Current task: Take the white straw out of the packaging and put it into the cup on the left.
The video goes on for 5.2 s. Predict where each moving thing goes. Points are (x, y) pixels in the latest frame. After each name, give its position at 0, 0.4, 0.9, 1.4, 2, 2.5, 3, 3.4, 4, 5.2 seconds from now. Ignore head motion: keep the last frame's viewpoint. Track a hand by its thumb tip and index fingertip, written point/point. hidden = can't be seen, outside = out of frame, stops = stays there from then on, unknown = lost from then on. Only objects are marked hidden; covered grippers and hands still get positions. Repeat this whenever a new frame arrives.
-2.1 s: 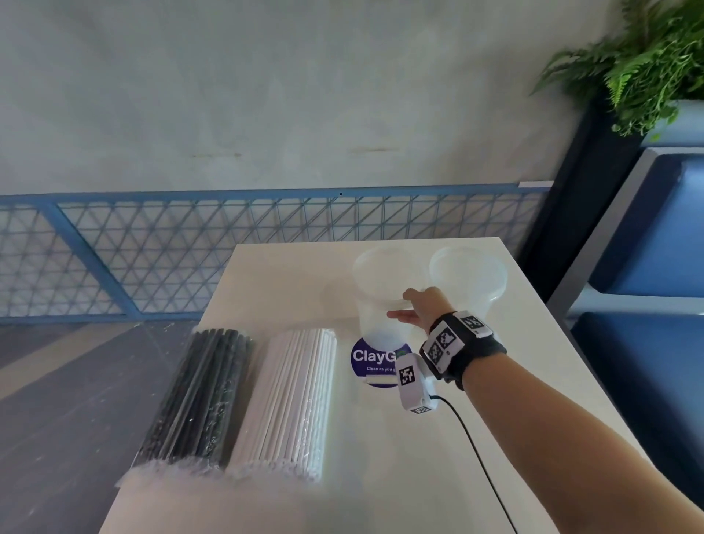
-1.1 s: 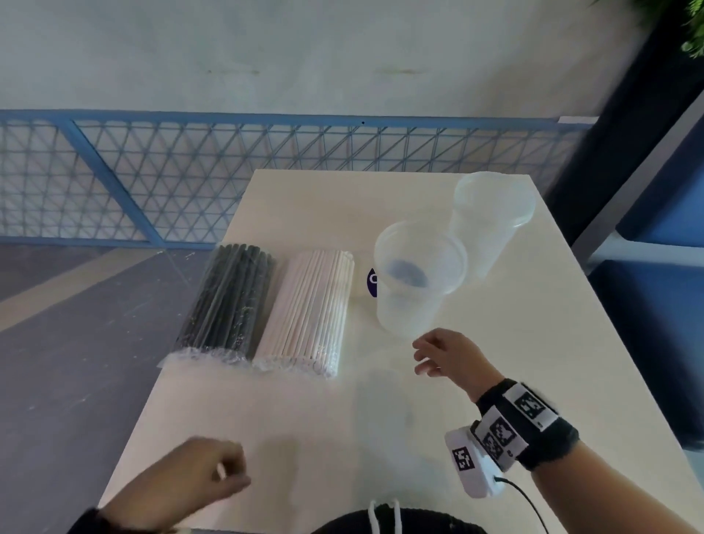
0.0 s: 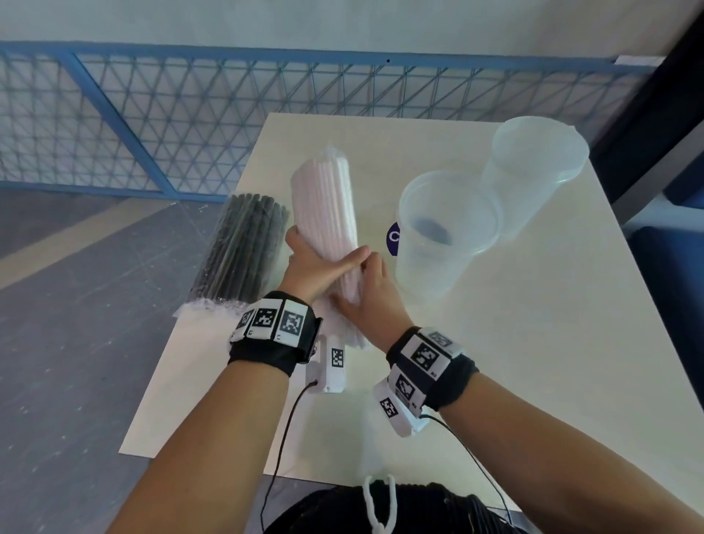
plastic pack of white straws: (330, 242) (313, 265) (334, 298) (358, 304) (374, 298) (380, 280) (374, 268) (374, 271) (371, 272) (373, 279)
left hand: (366, 245)/(307, 227) (340, 273)/(313, 239) (343, 278)/(318, 246) (368, 288)/(352, 247) (382, 287)/(372, 248) (387, 284)/(375, 236) (386, 291)/(373, 230) (386, 301)/(378, 241) (385, 298)/(375, 241) (385, 287)/(373, 260)
right hand: (334, 291)/(357, 257) (338, 297)/(346, 265) (342, 333)/(374, 281) (421, 243)/(415, 219) (429, 227)/(434, 210) (422, 199)/(412, 196) (389, 243)/(378, 198) (392, 242)/(367, 213) (379, 254)/(358, 209) (375, 224)/(368, 198)

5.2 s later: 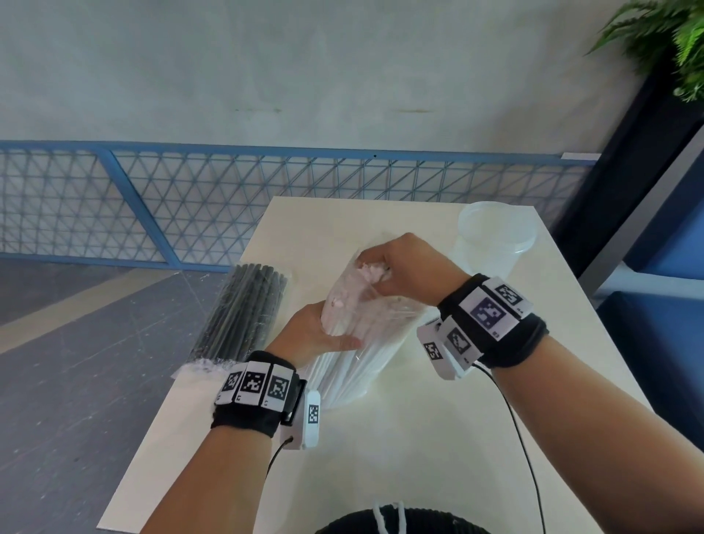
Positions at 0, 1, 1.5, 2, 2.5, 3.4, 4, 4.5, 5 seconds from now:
plastic pack of white straws: (357, 336) (355, 337) (351, 341) (352, 337) (354, 336) (352, 318) (354, 318) (344, 325) (348, 333)
bunch of white wrapped straws: (368, 284) (385, 246) (376, 244) (390, 206) (406, 187) (517, 155) (446, 268) stops
left hand: (369, 342)/(359, 319) (364, 333)/(360, 309) (366, 326)/(352, 301) (363, 321)/(355, 300) (364, 314)/(356, 302) (353, 298)/(345, 291) (353, 303)/(345, 295) (350, 324)/(335, 301) (360, 349)/(339, 297)
right hand: (358, 287)/(352, 267) (373, 212)/(383, 203) (342, 256)/(359, 247) (354, 219)/(368, 213) (354, 225)/(367, 223) (443, 187)/(462, 183) (421, 224)/(445, 208) (340, 312)/(369, 253) (345, 345)/(362, 306)

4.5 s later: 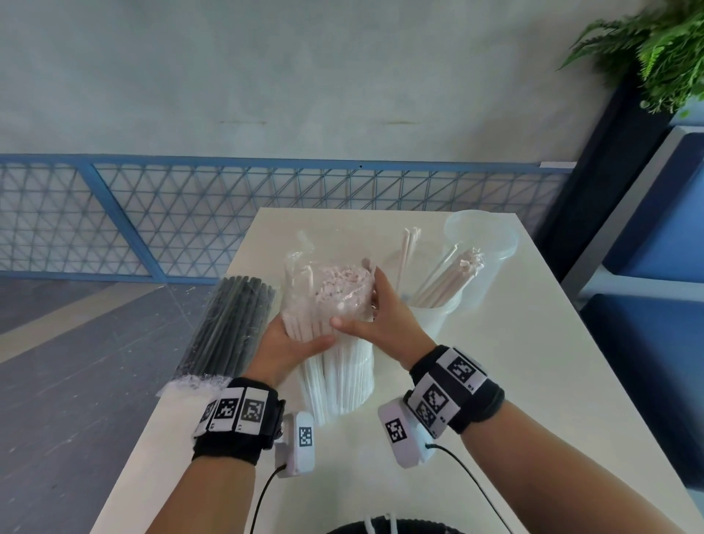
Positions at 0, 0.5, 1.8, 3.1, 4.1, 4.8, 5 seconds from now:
plastic pack of white straws: (333, 336) (338, 343) (345, 344) (346, 338) (352, 339) stops
bunch of white wrapped straws: hidden hidden hidden (411, 266) (444, 221) (484, 191) (515, 162)
left hand: (340, 335)/(324, 312) (350, 359)/(328, 308) (355, 349)/(333, 301) (362, 332)/(336, 292) (366, 329)/(341, 288) (364, 325)/(343, 287) (364, 324)/(348, 291)
right hand: (329, 323)/(357, 263) (335, 356)/(351, 316) (344, 332)/(365, 312) (395, 244)/(391, 250) (420, 212)/(424, 211) (449, 183)/(451, 190) (464, 167)/(472, 173)

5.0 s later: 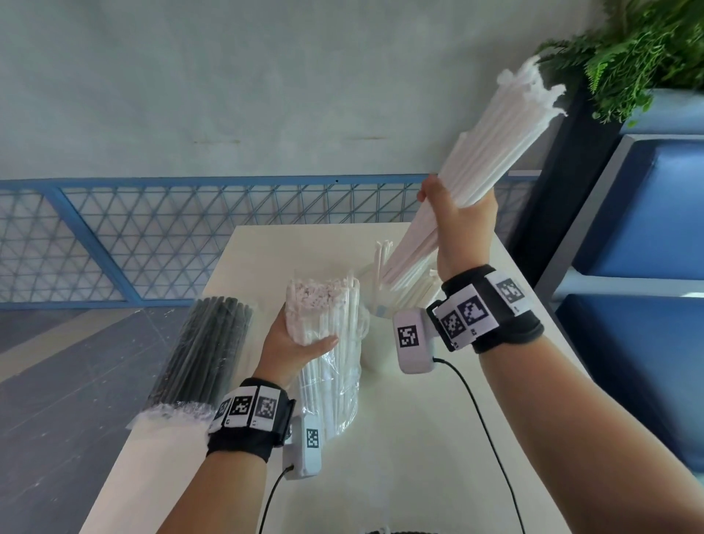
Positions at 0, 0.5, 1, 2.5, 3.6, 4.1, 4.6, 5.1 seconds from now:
bunch of white wrapped straws: (470, 176) (404, 269) (409, 284) hidden hidden hidden hidden hidden
bunch of white wrapped straws: hidden hidden hidden hidden (382, 297) (405, 283) (474, 202) (428, 208)
left hand: (338, 339)/(322, 307) (344, 338)/(316, 302) (346, 339)/(318, 302) (338, 361)/(321, 319) (346, 352)/(323, 312) (351, 348)/(332, 311) (343, 345)/(328, 310) (355, 344)/(328, 300)
right hand: (423, 182)/(433, 187) (390, 245)/(412, 225) (386, 273)/(419, 239) (321, 342)/(327, 286) (374, 264)/(371, 278) (371, 292)/(376, 285) (441, 206)/(440, 214) (399, 206)/(399, 214)

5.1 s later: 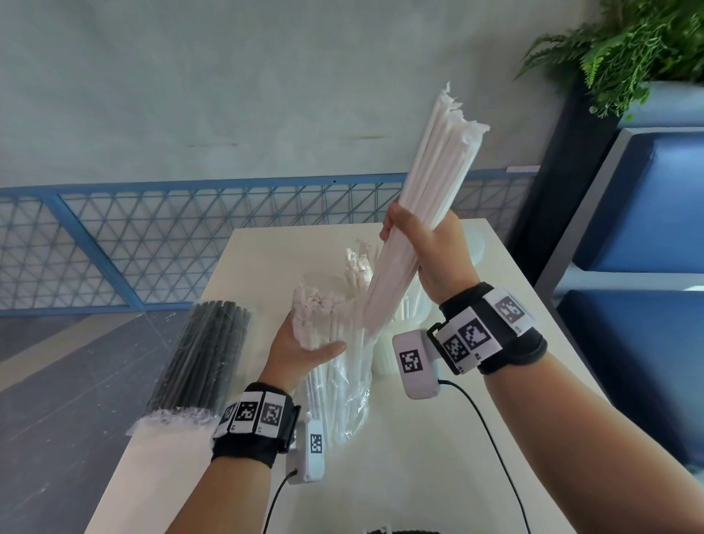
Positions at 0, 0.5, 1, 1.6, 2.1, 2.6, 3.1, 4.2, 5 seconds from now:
plastic pack of white straws: (333, 361) (335, 361) (334, 361) (329, 364) (328, 374) (332, 380) (331, 383) (327, 382) (323, 382)
bunch of white wrapped straws: (421, 209) (453, 187) (404, 275) hidden hidden hidden hidden hidden hidden
bunch of white wrapped straws: hidden hidden hidden hidden hidden hidden (348, 349) (355, 348) (361, 334)
left hand: (351, 347)/(324, 303) (347, 340)/(319, 294) (344, 346)/(303, 293) (340, 352)/(295, 299) (343, 380)/(314, 325) (353, 383)/(326, 329) (349, 385)/(318, 326) (337, 364)/(332, 345) (335, 367)/(331, 341)
right hand: (392, 208)/(391, 216) (418, 190)/(420, 197) (389, 244)/(405, 228) (350, 315)/(349, 301) (331, 362)/(341, 297) (319, 360)/(342, 327) (314, 359)/(337, 339) (329, 355)/(338, 339) (333, 305)/(333, 315)

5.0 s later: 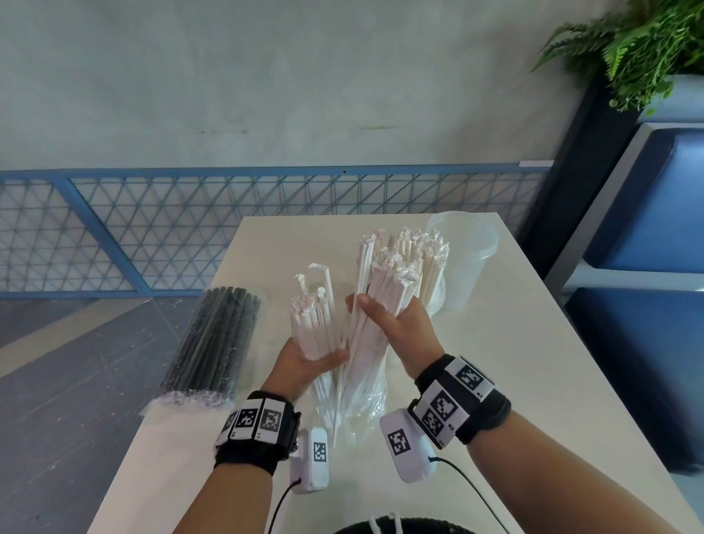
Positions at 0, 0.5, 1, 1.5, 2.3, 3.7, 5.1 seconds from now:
plastic pack of white straws: (336, 369) (345, 360) (344, 358) (345, 359) (347, 354) (354, 343) (354, 343)
bunch of white wrapped straws: (376, 322) (398, 297) (408, 275) (429, 251) (458, 187) (414, 244) (394, 243)
left hand: (347, 354)/(344, 329) (357, 340)/(358, 322) (357, 341)/(356, 323) (361, 336)/(356, 326) (347, 336)/(347, 327) (356, 319)/(354, 310) (355, 319)/(348, 310)
right hand: (350, 292)/(349, 303) (383, 261)/(385, 270) (386, 245)/(402, 239) (398, 248)/(402, 252) (424, 202)/(443, 192) (389, 264)/(428, 231) (405, 292)/(398, 292)

